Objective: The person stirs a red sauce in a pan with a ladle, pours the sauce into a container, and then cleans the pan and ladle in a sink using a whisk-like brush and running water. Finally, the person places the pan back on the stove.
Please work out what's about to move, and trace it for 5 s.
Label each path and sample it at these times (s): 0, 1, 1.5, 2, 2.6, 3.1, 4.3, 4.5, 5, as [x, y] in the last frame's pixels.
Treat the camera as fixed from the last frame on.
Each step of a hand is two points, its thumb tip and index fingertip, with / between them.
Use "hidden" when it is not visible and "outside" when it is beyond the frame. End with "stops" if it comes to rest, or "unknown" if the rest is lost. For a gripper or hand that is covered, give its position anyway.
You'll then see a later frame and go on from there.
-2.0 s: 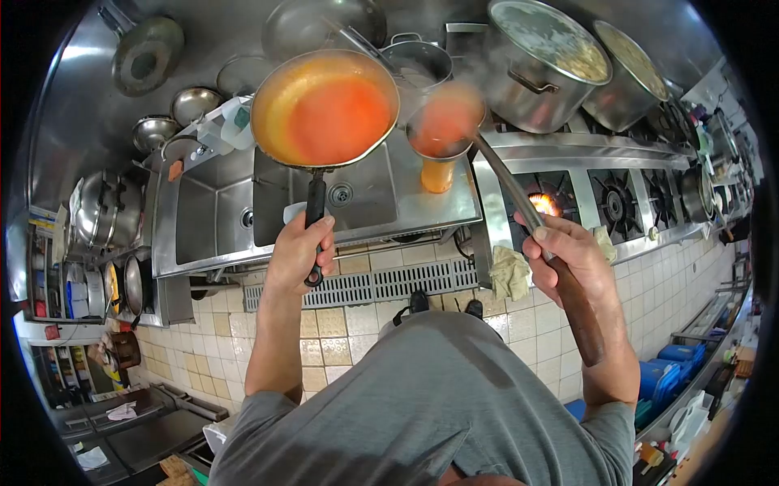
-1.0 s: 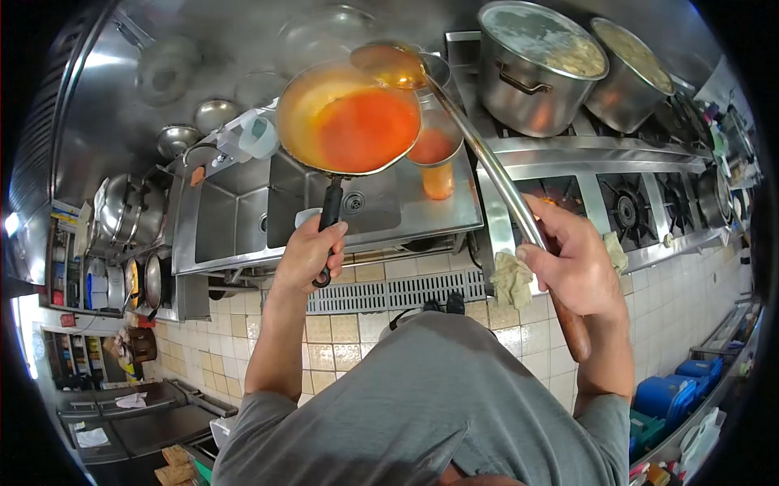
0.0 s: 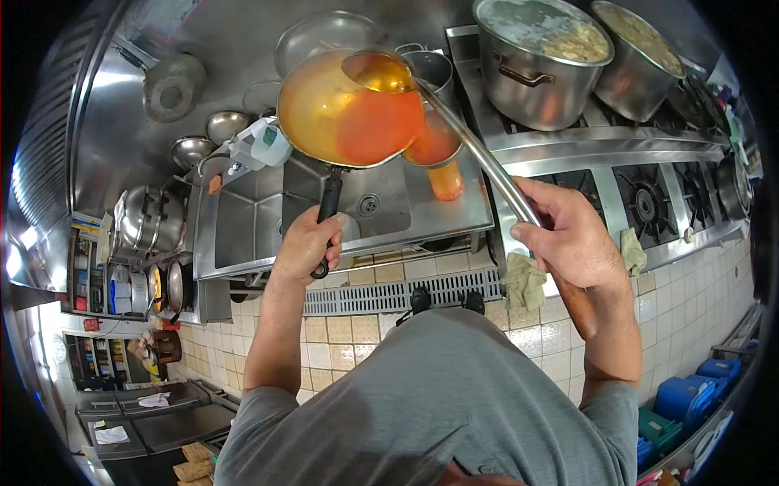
frying pan with black handle: [349, 112] [350, 104] [350, 97] [350, 90] [355, 81] [366, 78] [364, 81] [375, 85] [377, 83]
steel ladle with wooden handle: [478, 151] [482, 151] [483, 152] [487, 151] [487, 153] [462, 162] [463, 193] [458, 182] [446, 161]
right hand: [520, 231]/[502, 188] [524, 236]/[508, 188] [525, 240]/[510, 189] [529, 242]/[514, 190] [527, 247]/[516, 197] [483, 255]/[488, 213] [475, 240]/[484, 235] [460, 238]/[470, 231] [475, 239]/[483, 196]

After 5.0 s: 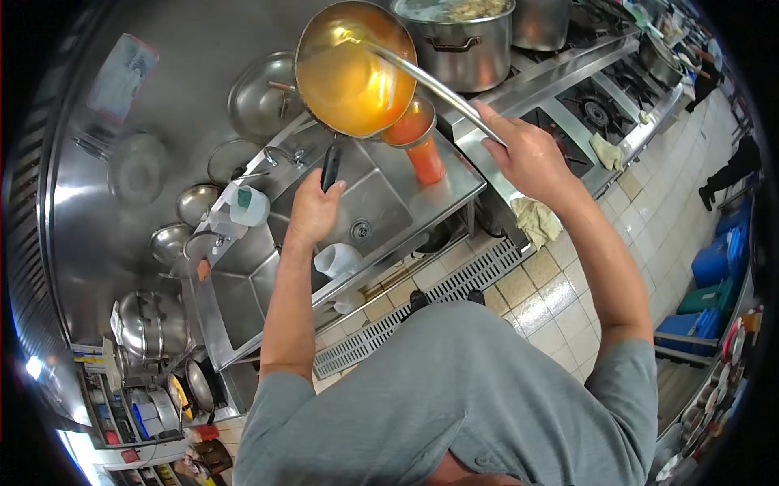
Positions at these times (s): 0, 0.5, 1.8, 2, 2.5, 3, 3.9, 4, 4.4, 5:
frying pan with black handle: [354, 74] [348, 75] [359, 68] [372, 70] [359, 71] [366, 68] [361, 71] [358, 72] [366, 68] [369, 66]
steel ladle with wooden handle: [446, 95] [455, 115] [470, 128] [458, 95] [468, 118] [467, 104] [469, 136] [473, 128] [468, 101] [480, 130]
left hand: [341, 181]/[331, 186] [337, 184]/[330, 190] [343, 182]/[335, 188] [342, 181]/[332, 185] [341, 184]/[333, 188] [343, 183]/[333, 188] [336, 183]/[330, 183] [335, 185]/[329, 183] [336, 180]/[329, 178] [336, 173]/[329, 168]
right hand: [495, 145]/[485, 109] [502, 153]/[490, 120] [523, 170]/[508, 135] [515, 146]/[498, 107] [520, 155]/[510, 121] [514, 150]/[507, 119] [524, 174]/[508, 140] [528, 168]/[509, 133] [537, 155]/[517, 119] [555, 169]/[532, 138]

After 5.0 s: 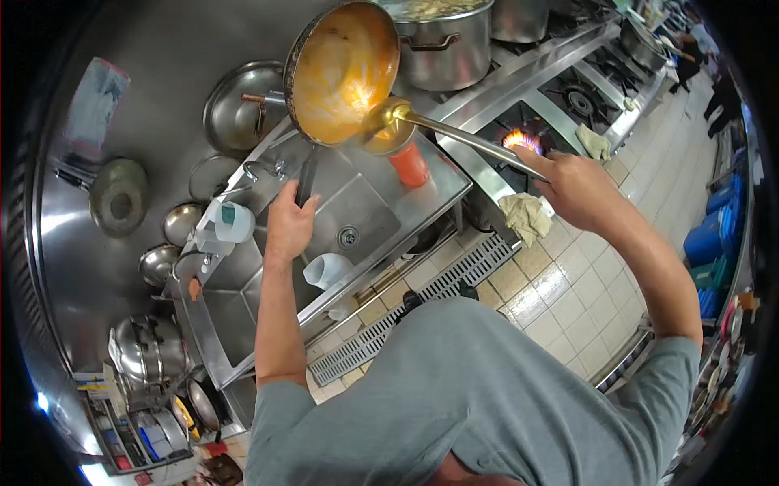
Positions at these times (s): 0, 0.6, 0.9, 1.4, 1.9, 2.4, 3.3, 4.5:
frying pan with black handle: [342, 78] [222, 165] [249, 221] [293, 209] [284, 197] stops
steel ladle with wooden handle: [465, 139] [423, 123] [344, 209] [339, 234] [332, 231] [313, 235] [333, 216] [356, 238]
left hand: [317, 191]/[309, 186] [245, 276]/[242, 275] [258, 286]/[254, 293] [297, 226]/[294, 216] [308, 192]/[309, 190] [262, 197]/[269, 196] [321, 182]/[323, 180] [335, 202]/[333, 199]
right hand: [546, 176]/[520, 144] [491, 214]/[488, 181] [385, 247]/[390, 237] [344, 245]/[351, 253] [337, 240]/[340, 247] [321, 237]/[323, 242] [355, 239]/[357, 230] [372, 260]/[375, 254]

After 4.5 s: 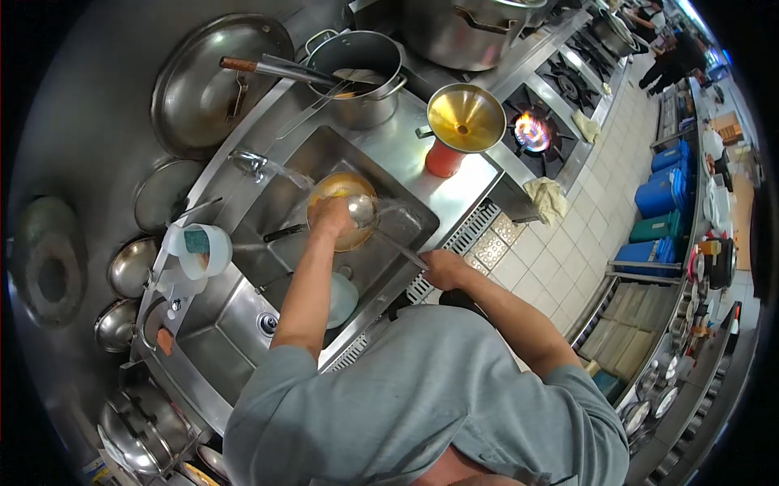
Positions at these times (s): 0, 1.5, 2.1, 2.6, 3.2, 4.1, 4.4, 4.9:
steel ladle with wooden handle: [399, 247] [391, 243] [380, 238] [397, 220] [392, 212] [353, 212] [348, 211] [356, 210]
metal funnel: [465, 119] [326, 188] [328, 215] hidden hidden hidden hidden hidden
left hand: [356, 204]/[349, 201] [294, 211]/[298, 213] [338, 204]/[331, 203] [345, 182]/[355, 177] [325, 181]/[331, 177] [330, 183]/[337, 181] [323, 178]/[332, 178] [330, 178]/[334, 176]
right hand: [430, 270]/[425, 262] [418, 269]/[420, 261] [416, 264]/[409, 251] [437, 250]/[430, 230] [436, 246]/[433, 226] [386, 241]/[374, 222] [394, 251]/[378, 229] [409, 256]/[391, 226]

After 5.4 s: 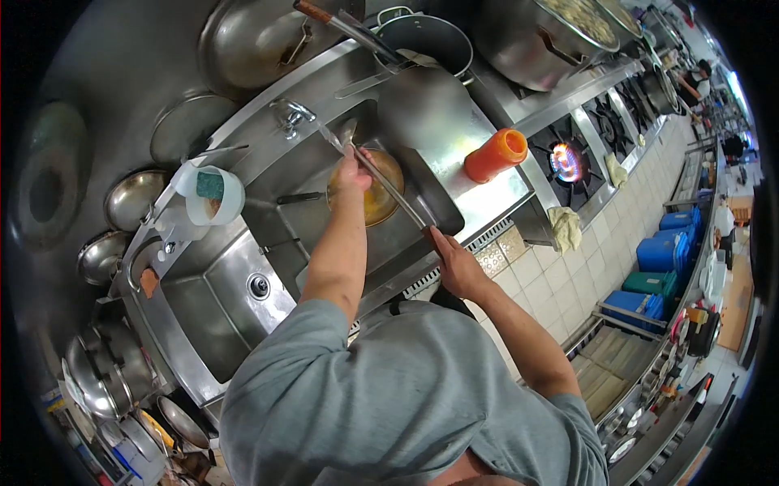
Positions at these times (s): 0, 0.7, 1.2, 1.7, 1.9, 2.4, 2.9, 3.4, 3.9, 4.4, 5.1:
steel ladle with wooden handle: [394, 193] [402, 197] [397, 197] [397, 192] [405, 189] [402, 190] [398, 203] [393, 195] [408, 196] [428, 216] [361, 171]
left hand: [354, 144]/[360, 145] [362, 133]/[364, 137] [361, 145]/[365, 140] [358, 141]/[365, 143] [375, 151]/[377, 148] [368, 149]/[371, 147] [363, 148]/[381, 148] [353, 151]/[364, 156] [358, 160]/[333, 155] [370, 162]/[375, 156] [366, 148]/[364, 144]
right hand: [445, 259]/[436, 224] [451, 269]/[447, 233] [437, 258]/[434, 221] [445, 260]/[437, 224] [457, 256]/[444, 219] [454, 257]/[440, 220] [420, 262]/[414, 247] [438, 238]/[433, 212] [459, 244]/[449, 227] [473, 264]/[465, 242] [361, 157]/[353, 139]

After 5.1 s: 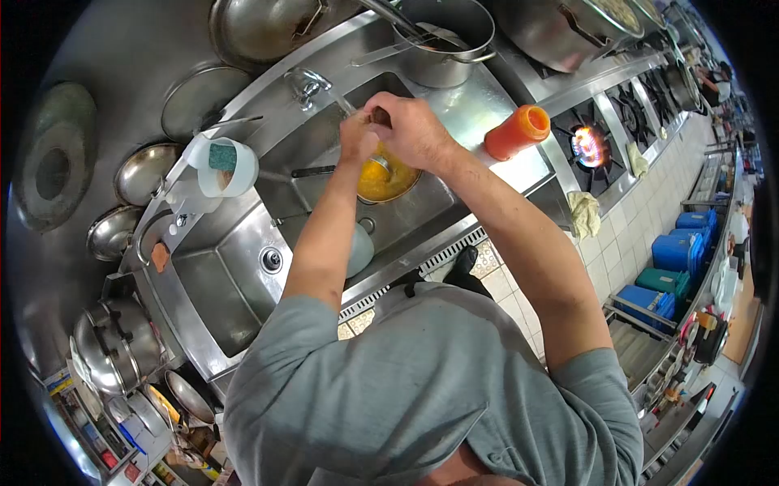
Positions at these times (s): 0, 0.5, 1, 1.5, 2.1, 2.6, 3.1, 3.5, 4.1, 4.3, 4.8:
steel ladle with wooden handle: [379, 142] [412, 168] [462, 205] [477, 95] [467, 61] [467, 61] [467, 61] hidden hidden hidden hidden
metal funnel: hidden hidden [375, 167] [385, 154] [376, 161] [366, 124] [303, 197] [443, 239] [567, 450] outside hidden
left hand: [383, 118]/[382, 115] [388, 141]/[396, 135] [379, 147]/[377, 153] [389, 172]/[393, 163] [378, 178]/[379, 174] [355, 115]/[355, 115] [325, 209]/[296, 204] [430, 249]/[445, 234] [558, 472]/[566, 472] [567, 427]/[586, 424] [466, 377]/[465, 370]
right hand: [378, 124]/[370, 105] [433, 208]/[434, 188] [506, 287]/[506, 256] [497, 190]/[507, 157] [517, 267]/[540, 247] [517, 368]/[521, 363] [499, 413]/[500, 409] [493, 435]/[500, 431] [548, 456]/[551, 454] outside unknown

